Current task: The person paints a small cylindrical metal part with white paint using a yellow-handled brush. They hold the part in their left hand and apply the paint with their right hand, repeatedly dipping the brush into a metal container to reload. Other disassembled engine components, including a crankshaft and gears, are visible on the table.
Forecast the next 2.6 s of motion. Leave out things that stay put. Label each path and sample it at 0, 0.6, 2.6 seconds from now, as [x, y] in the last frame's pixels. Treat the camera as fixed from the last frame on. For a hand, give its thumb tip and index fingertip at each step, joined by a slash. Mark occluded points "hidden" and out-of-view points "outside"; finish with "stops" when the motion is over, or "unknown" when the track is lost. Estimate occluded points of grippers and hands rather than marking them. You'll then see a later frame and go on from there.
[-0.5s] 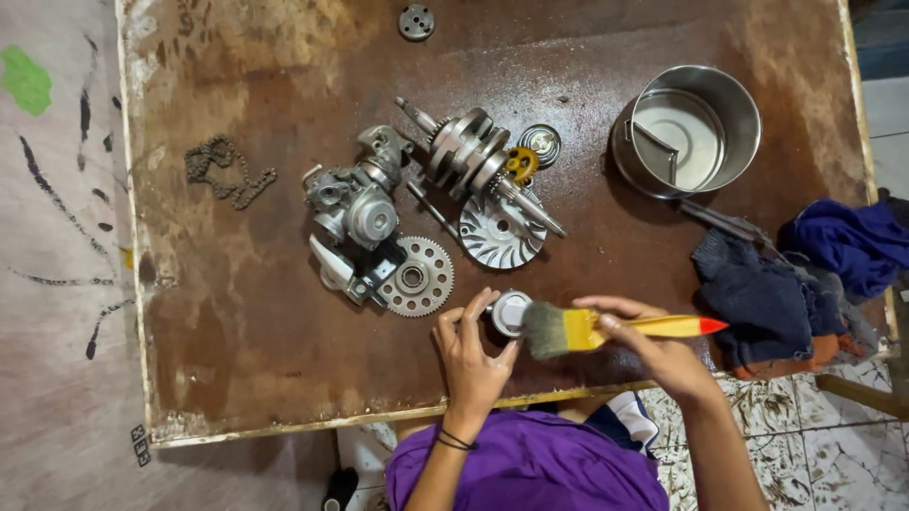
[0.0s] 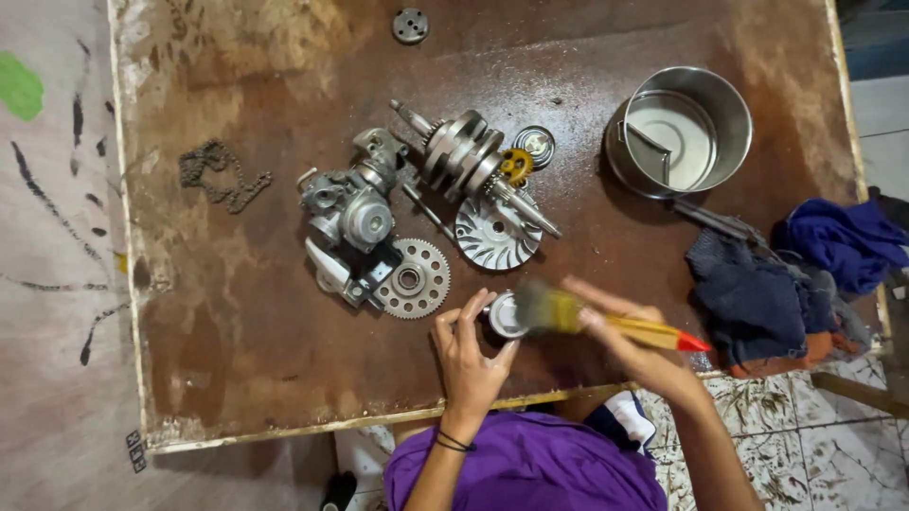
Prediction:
yellow paintbrush with red tip: [608, 324] [594, 338] [597, 356]
right hand: [585, 319]/[572, 285] [572, 338]/[561, 295] [561, 362]/[534, 318]

